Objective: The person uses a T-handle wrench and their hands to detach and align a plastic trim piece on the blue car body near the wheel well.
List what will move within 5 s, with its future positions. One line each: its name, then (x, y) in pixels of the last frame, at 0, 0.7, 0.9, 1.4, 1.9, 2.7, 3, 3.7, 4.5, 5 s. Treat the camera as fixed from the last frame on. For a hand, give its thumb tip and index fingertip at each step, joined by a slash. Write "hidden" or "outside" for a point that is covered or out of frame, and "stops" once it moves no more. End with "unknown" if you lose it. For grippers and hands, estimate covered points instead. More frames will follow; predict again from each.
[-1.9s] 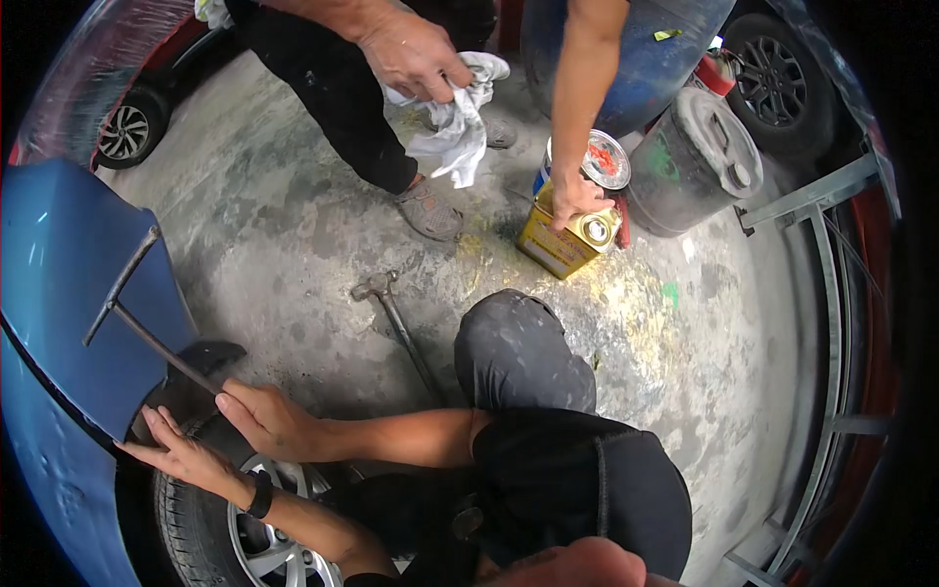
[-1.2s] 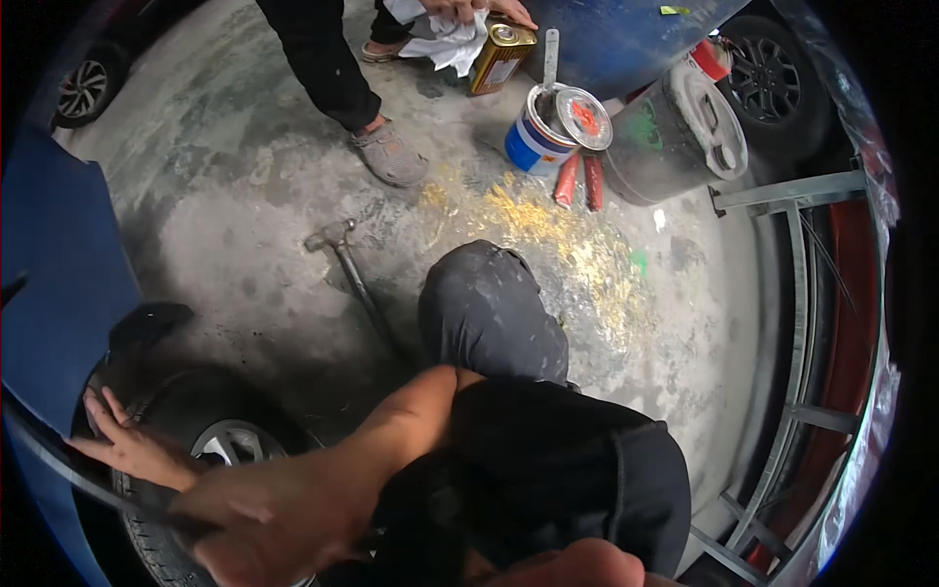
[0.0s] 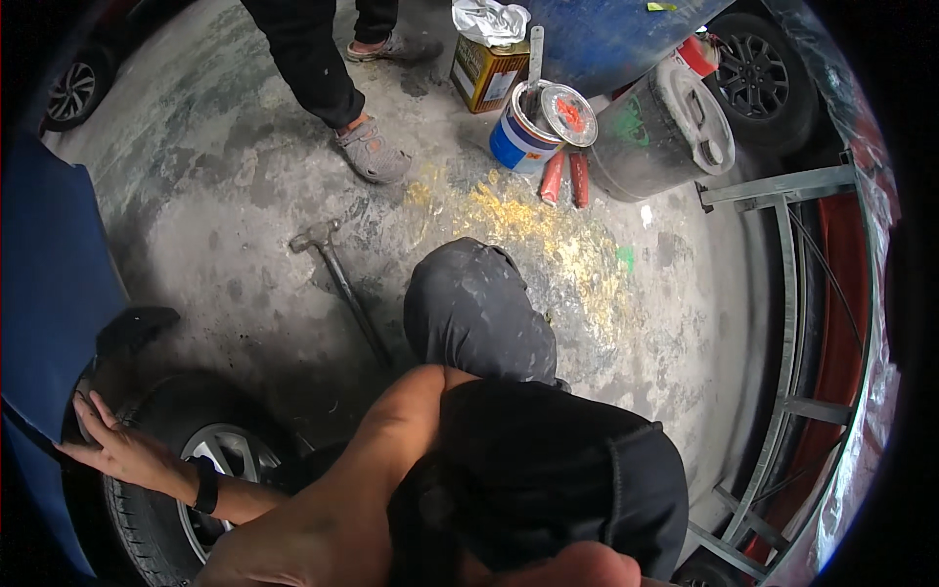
metal T-handle wrench: hidden (157, 260) (171, 242) (108, 320) (70, 353) (75, 379) (71, 392) (69, 398) (81, 378) (73, 382)
blue plastic bumper panel: (56, 279) hidden hidden hidden hidden (7, 289) (8, 304) (10, 307) (11, 315) (11, 320)
left hand: (93, 414)/(67, 397) (87, 420)/(62, 426) (78, 395)/(43, 415) (92, 439)/(63, 428) (95, 422)/(74, 409) (111, 386)/(74, 387) (111, 395)/(75, 391) (118, 389)/(74, 395) (114, 394)/(74, 392) (113, 396)/(73, 394)
right hand: outside (202, 353)/(208, 355) (203, 340)/(215, 364) (185, 410)/(208, 427) (171, 453)/(198, 469) (151, 471)/(178, 490) (150, 485)/(164, 487) (144, 479)/(161, 481) (152, 477)/(165, 476) (149, 475)/(164, 474)

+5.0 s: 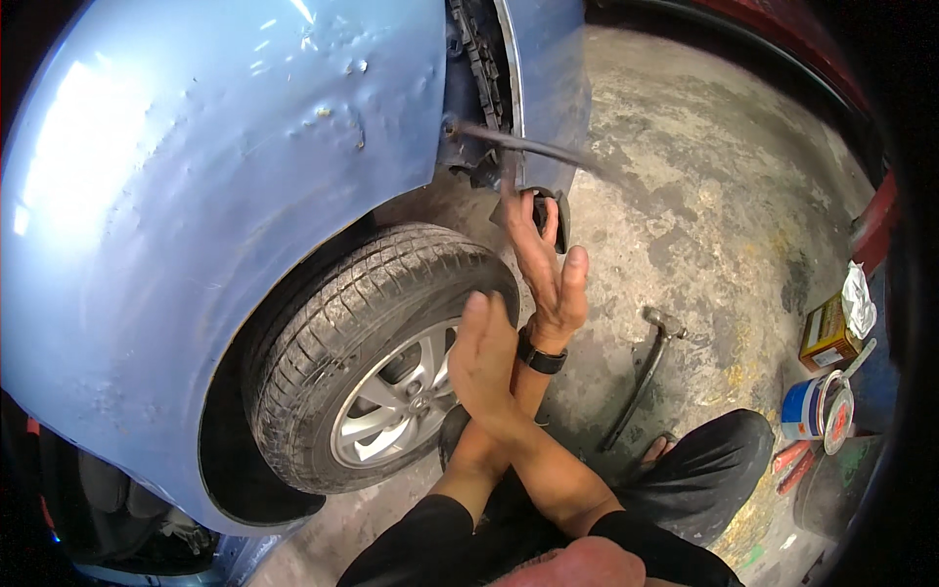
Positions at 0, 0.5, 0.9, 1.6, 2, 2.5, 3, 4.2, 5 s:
metal T-handle wrench: (508, 179) (564, 200) (521, 182) (525, 198) (506, 198) (504, 190) (494, 181) (520, 180) (575, 204)
blue plastic bumper panel: (552, 85) (560, 80) (556, 88) (554, 83) (551, 81) (561, 98) stops
right hand: (474, 297)/(468, 310) (486, 303)/(473, 312) (478, 297)/(474, 310) (479, 304)/(474, 319) (473, 305)/(469, 306) (474, 302)/(469, 317) (464, 296)/(463, 298) (480, 299)/(480, 301) (495, 310)/(493, 310)

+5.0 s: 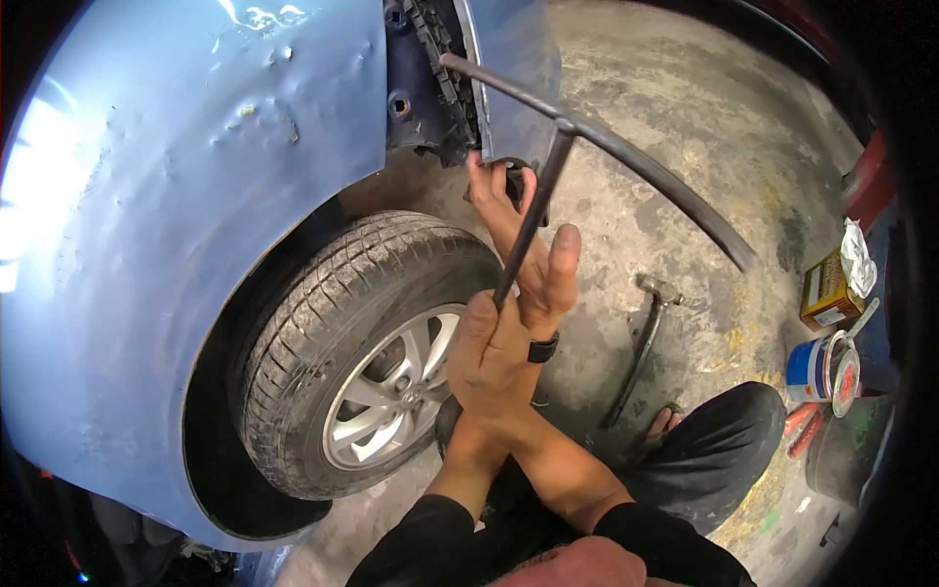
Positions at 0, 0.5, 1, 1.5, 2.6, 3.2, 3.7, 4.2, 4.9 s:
metal T-handle wrench: (550, 173) (470, 158) (520, 155) (531, 162) (500, 143) (528, 142) (562, 137) (480, 153) (605, 167)
blue plastic bumper panel: (518, 62) (518, 64) (515, 56) (522, 60) (502, 14) (516, 43) (521, 51) (516, 53) (519, 66)
left hand: (572, 228)/(466, 158) (581, 229)/(474, 156) (579, 222)/(467, 152) (590, 229)/(482, 154) (589, 212)/(464, 158) (597, 221)/(476, 156) (604, 232)/(485, 168) (606, 218)/(481, 158) (607, 224)/(485, 159)
right hand: (471, 299)/(470, 299) (449, 284)/(452, 294) (465, 286)/(465, 288) (472, 292)/(474, 300) (501, 292)/(473, 322) (508, 303)/(495, 320) (511, 302)/(503, 325) (470, 297)/(474, 310) (500, 311)/(488, 329)

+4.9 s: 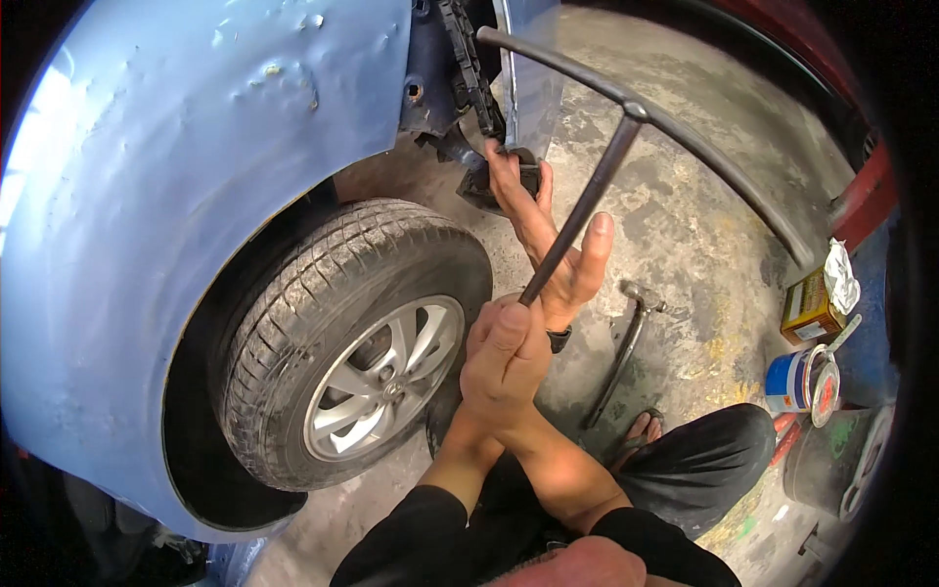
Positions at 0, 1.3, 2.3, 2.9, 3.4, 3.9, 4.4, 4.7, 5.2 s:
metal T-handle wrench: (606, 167) (476, 131) (566, 136) (476, 137) (660, 147) (487, 131) (502, 130) (485, 133) (524, 120)
right hand: (498, 299)/(482, 318) (477, 269)/(468, 285) (494, 280)/(491, 294) (476, 276)/(472, 301) (530, 280)/(510, 304) (502, 275)/(498, 289) (489, 274)/(485, 296) (487, 266)/(486, 290) (499, 270)/(489, 292)

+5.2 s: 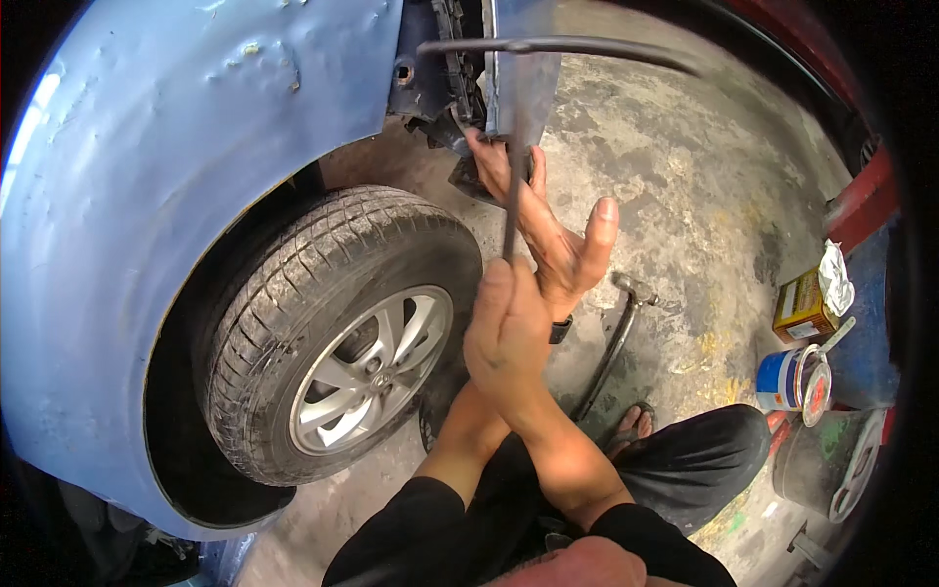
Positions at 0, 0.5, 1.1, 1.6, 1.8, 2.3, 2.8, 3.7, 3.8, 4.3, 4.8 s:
metal T-handle wrench: (521, 106) (458, 122) (585, 146) (538, 146) (511, 126) (491, 123) (502, 126) (808, 179) (745, 192) (584, 310) (580, 334)
blue plastic bumper panel: hidden hidden (534, 67) (530, 56) (531, 55) (533, 54) (523, 51) outside outside (528, 0) outside
right hand: (490, 261)/(480, 283) (454, 262)/(457, 273) (468, 275)/(465, 288) (448, 268)/(443, 281) (436, 260)/(438, 273) (446, 261)/(445, 274) (446, 260)/(446, 278) (727, 238)/(683, 264) (701, 245)/(675, 273) (570, 332)/(579, 340) (478, 44)/(551, 16)

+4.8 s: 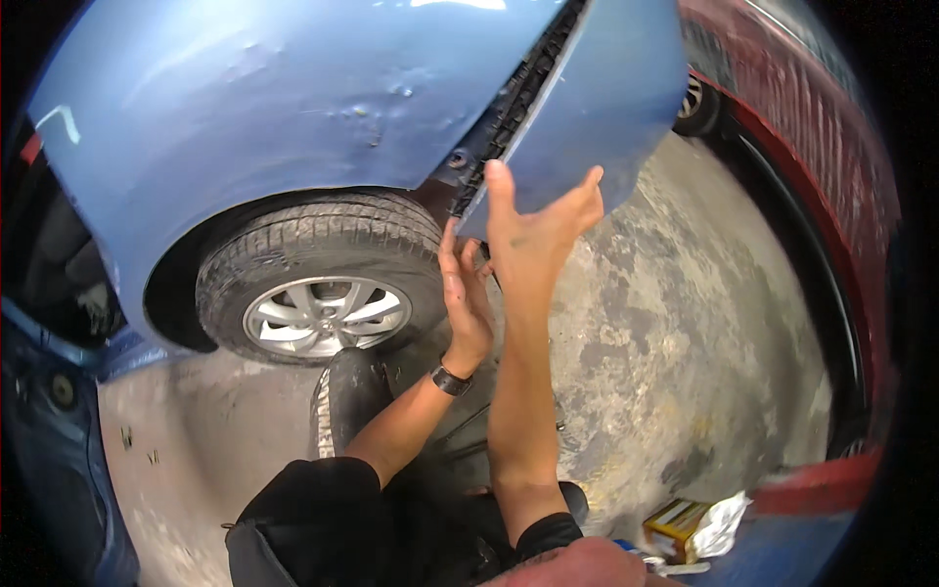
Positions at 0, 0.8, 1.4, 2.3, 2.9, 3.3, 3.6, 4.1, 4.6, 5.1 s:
blue plastic bumper panel: (602, 110) (602, 92) (603, 92) (590, 82) (586, 104) (573, 122) (544, 153) (579, 108) (585, 93) (593, 65)
left hand: (455, 273)/(451, 218) (467, 169)/(459, 179) (459, 167)/(460, 174) (468, 214)/(476, 202) (497, 192)/(507, 181) (498, 195)/(510, 195) (482, 192)/(494, 177) (504, 154)/(545, 136) (524, 149)/(554, 142) (484, 140)/(521, 115)
right hand: (507, 171)/(592, 175) (472, 168)/(577, 155) (473, 172)/(575, 154) (490, 176)/(588, 156) (512, 180)/(582, 156) (492, 177)/(586, 158) (492, 173)/(573, 142) (501, 183)/(586, 151) (503, 184)/(586, 151) (483, 178)/(574, 153)

